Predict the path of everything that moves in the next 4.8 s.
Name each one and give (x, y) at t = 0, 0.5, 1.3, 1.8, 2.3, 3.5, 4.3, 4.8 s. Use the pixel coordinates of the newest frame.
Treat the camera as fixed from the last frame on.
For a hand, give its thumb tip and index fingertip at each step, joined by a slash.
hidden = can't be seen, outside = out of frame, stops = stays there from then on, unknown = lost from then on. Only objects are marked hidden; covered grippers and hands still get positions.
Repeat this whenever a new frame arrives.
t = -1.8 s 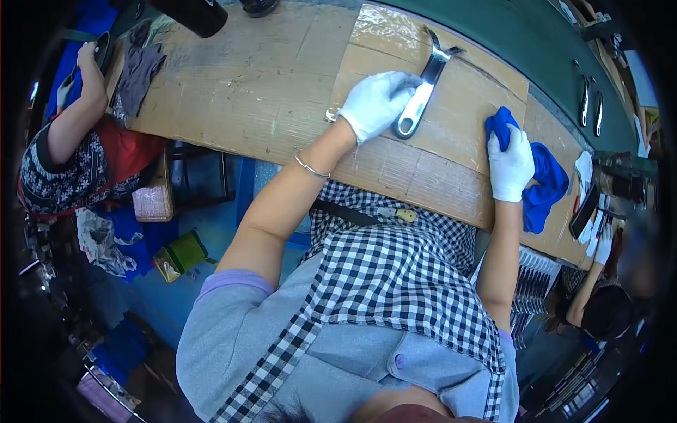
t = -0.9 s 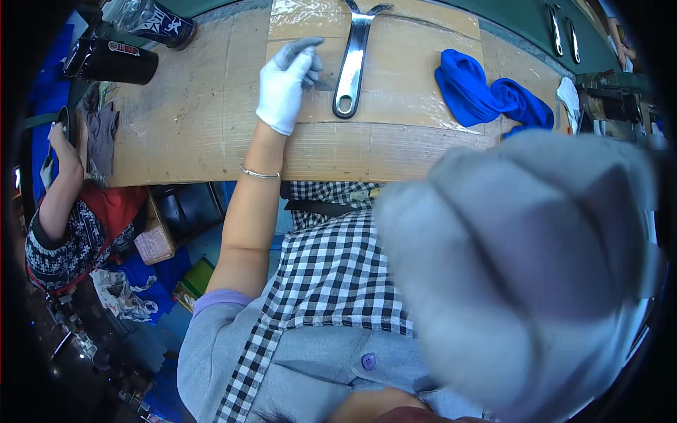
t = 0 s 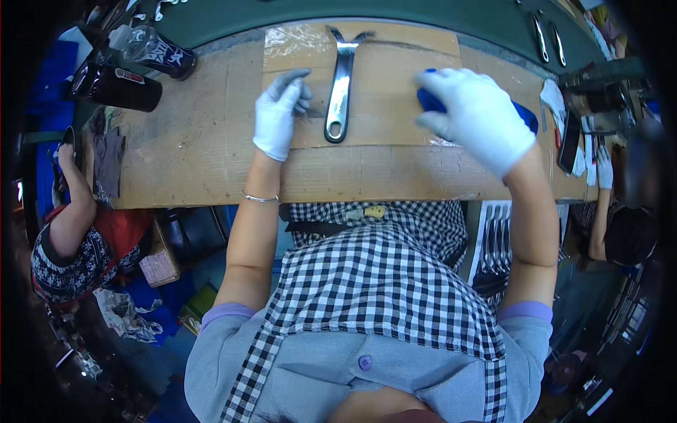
blue cloth: (523, 116) (504, 121) (480, 109) (483, 100) (484, 104) (497, 126) (501, 127) (504, 128)
forked steel pan handle: (341, 87) (342, 80) (379, 73) (376, 101) (368, 114) (362, 115) stops
left hand: (299, 81)/(306, 71) (354, 90)/(327, 60) (380, 121)/(359, 112) (374, 125)/(364, 108) (377, 121)/(366, 106) (317, 6)/outside (364, 82)/(356, 77) (351, 55)/(336, 55)
right hand: (425, 117)/(423, 77) (431, 102)/(435, 79) (358, 92)/(370, 94) (364, 46)/(370, 53) (364, 71)/(367, 72) (398, 70)/(411, 69) stops

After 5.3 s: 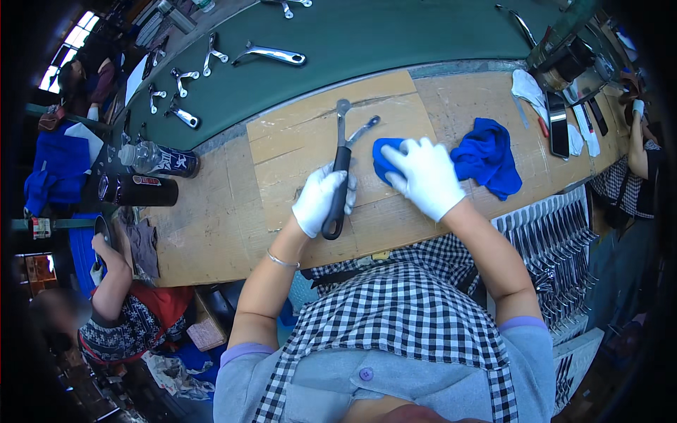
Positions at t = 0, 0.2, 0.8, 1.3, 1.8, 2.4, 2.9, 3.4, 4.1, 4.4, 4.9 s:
blue cloth: (478, 157) (479, 154) (469, 141) (472, 143) (487, 150) (484, 125) (481, 140) (427, 101) (478, 130) (481, 132) (446, 131)
forked steel pan handle: (342, 169) (343, 163) (348, 167) (350, 164) (345, 155) (354, 159) (338, 144) (299, 145) (389, 26) stops
forked steel pan handle: (273, 54) (273, 54) (273, 54) (273, 54) (273, 54) (273, 54) (273, 54) (273, 54) (312, 39) (339, 150) (328, 177)
left hand: (347, 174)/(350, 164) (349, 169)/(359, 167) (360, 172)/(362, 178) (363, 170)/(365, 177) (345, 169)/(330, 167) (353, 173)/(338, 170) (334, 159)/(321, 161) (314, 148)/(304, 153) (353, 68)/(340, 67) (355, 190)/(358, 167) (367, 185)/(352, 176)
right hand: (393, 166)/(393, 146) (389, 147)/(386, 123) (372, 149)/(364, 143) (377, 160)/(368, 152) (407, 121)/(410, 108) (396, 94)/(387, 87) (400, 99)/(401, 77) (416, 79)/(414, 62) (410, 118)/(406, 98) (409, 115)/(414, 103) (347, 141)/(358, 131)

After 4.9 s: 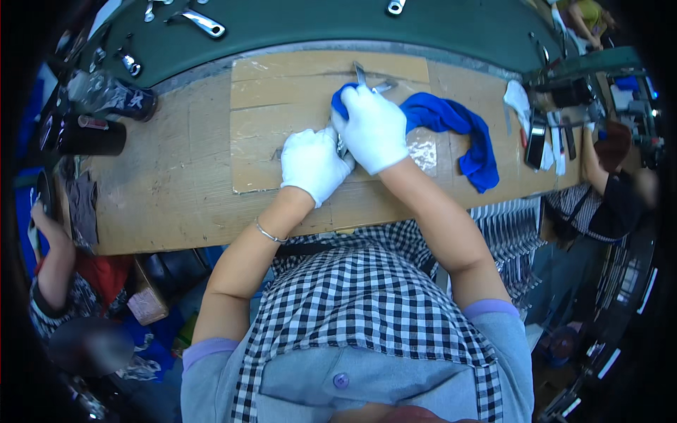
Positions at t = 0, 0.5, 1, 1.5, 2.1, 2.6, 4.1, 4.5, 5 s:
blue cloth: (446, 118) (453, 118) (461, 119) (471, 128) (469, 126) (455, 120) (459, 130) (464, 131) (465, 135)
forked steel pan handle: (343, 140) (357, 120) (361, 113) (371, 107) (342, 130) (345, 126) (330, 130) (338, 28) (397, 2)
forked steel pan handle: (201, 21) (201, 21) (201, 21) (201, 21) (201, 21) (201, 21) (201, 21) (201, 21) (305, 55)
left hand: (347, 154)/(331, 142) (347, 154)/(330, 121) (346, 151)/(325, 114) (351, 142)/(333, 95) (324, 137)/(333, 133) (325, 136)/(331, 139) (319, 147)/(303, 141) (342, 7)/outside (330, 82)/(317, 77)
right hand: (339, 103)/(351, 95) (346, 57)/(348, 63) (378, 46)/(389, 43) (394, 69)/(403, 73) (368, 98)/(367, 80) (342, 108)/(338, 97) (363, 118)/(350, 96) (399, 124)/(398, 103) (397, 120)/(400, 99)

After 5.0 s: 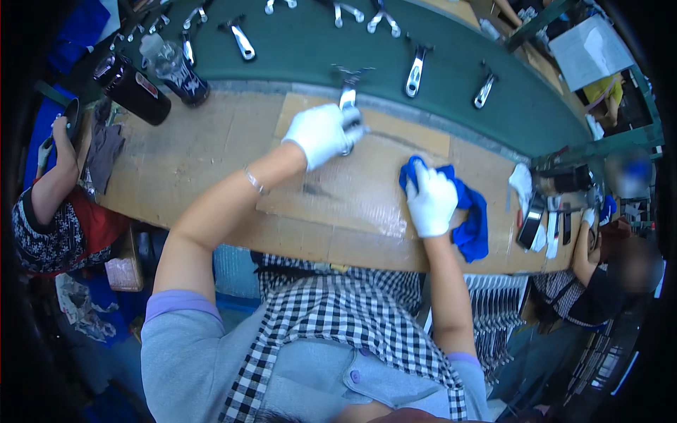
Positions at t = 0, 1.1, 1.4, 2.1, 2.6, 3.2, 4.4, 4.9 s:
blue cloth: (465, 206) (454, 191) (454, 189) (464, 200) (454, 193) (465, 202) (455, 205) (448, 204)
forked steel pan handle: (348, 104) (359, 189) (369, 178) (377, 171) (347, 178) (355, 182) (353, 180) (345, 167)
left hand: (362, 133)/(352, 125) (361, 206)/(351, 186) (362, 205)/(354, 175) (360, 194)/(360, 155) (344, 184)/(351, 189) (353, 191)/(355, 195) (339, 187)/(326, 176) (336, 180)/(321, 170)
right hand: (409, 181)/(417, 163) (360, 147)/(368, 150) (369, 124)/(376, 127) (396, 198)/(400, 179) (367, 155)/(367, 141) (390, 179)/(387, 171) (382, 175)/(371, 174) (361, 169)/(370, 156)

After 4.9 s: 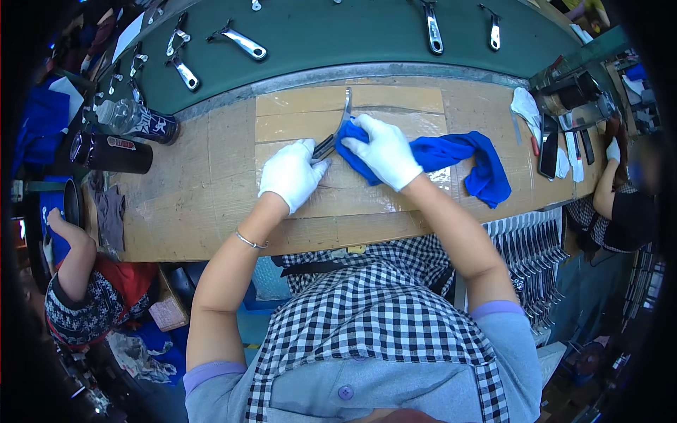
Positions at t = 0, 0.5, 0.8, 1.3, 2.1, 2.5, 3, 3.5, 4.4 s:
blue cloth: (450, 151) (452, 143) (481, 154) (478, 153) (477, 160) (480, 157) (474, 149) (439, 128) (462, 143)
forked steel pan handle: (325, 147) (324, 150) (322, 138) (343, 34) stops
forked steel pan handle: (242, 42) (242, 42) (242, 42) (247, 35) (345, 163) (346, 155) (349, 144) (347, 159) (343, 164)
left hand: (326, 162)/(309, 157) (326, 162)/(309, 157) (322, 157)/(307, 149) (289, 47)/(273, 45) (336, 168)/(337, 156) (285, 166)/(283, 147) (357, 179)/(334, 148) (353, 185)/(337, 152) (347, 103)/(337, 113)
right hand: (346, 143)/(351, 127) (346, 140)/(334, 122) (402, 111)/(407, 103) (397, 127)/(411, 126) (404, 119)/(416, 117) (396, 124)/(410, 123) (383, 104)/(405, 100) (329, 91)/(336, 99) (365, 101)/(376, 103)

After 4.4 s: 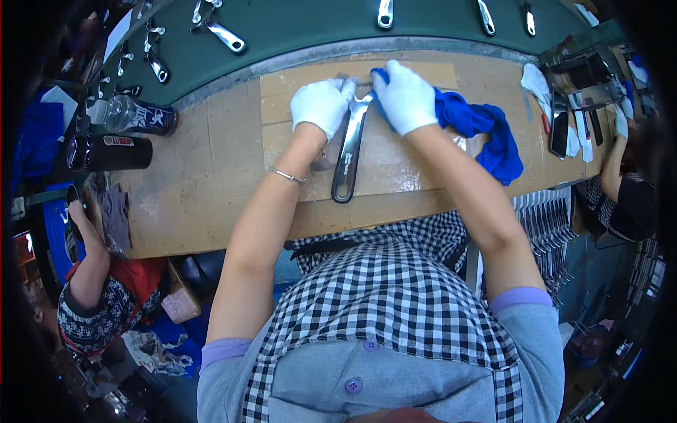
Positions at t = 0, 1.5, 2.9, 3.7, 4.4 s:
blue cloth: (474, 119) (462, 116) (483, 126) (474, 122) (485, 130)
forked steel pan handle: (351, 143) (319, 135) (334, 134) (332, 133) outside
forked steel pan handle: (225, 36) (225, 36) (225, 36) (225, 36) (268, 11)
left hand: (352, 80)/(342, 90) (329, 143)/(338, 149) (326, 154)/(312, 148) (324, 152)/(309, 147) (309, 21)/(296, 21)
right hand: (372, 77)/(383, 79) (360, 123)/(348, 112) (399, 97)/(391, 90) (382, 123)/(371, 115) (404, 126)/(401, 102)

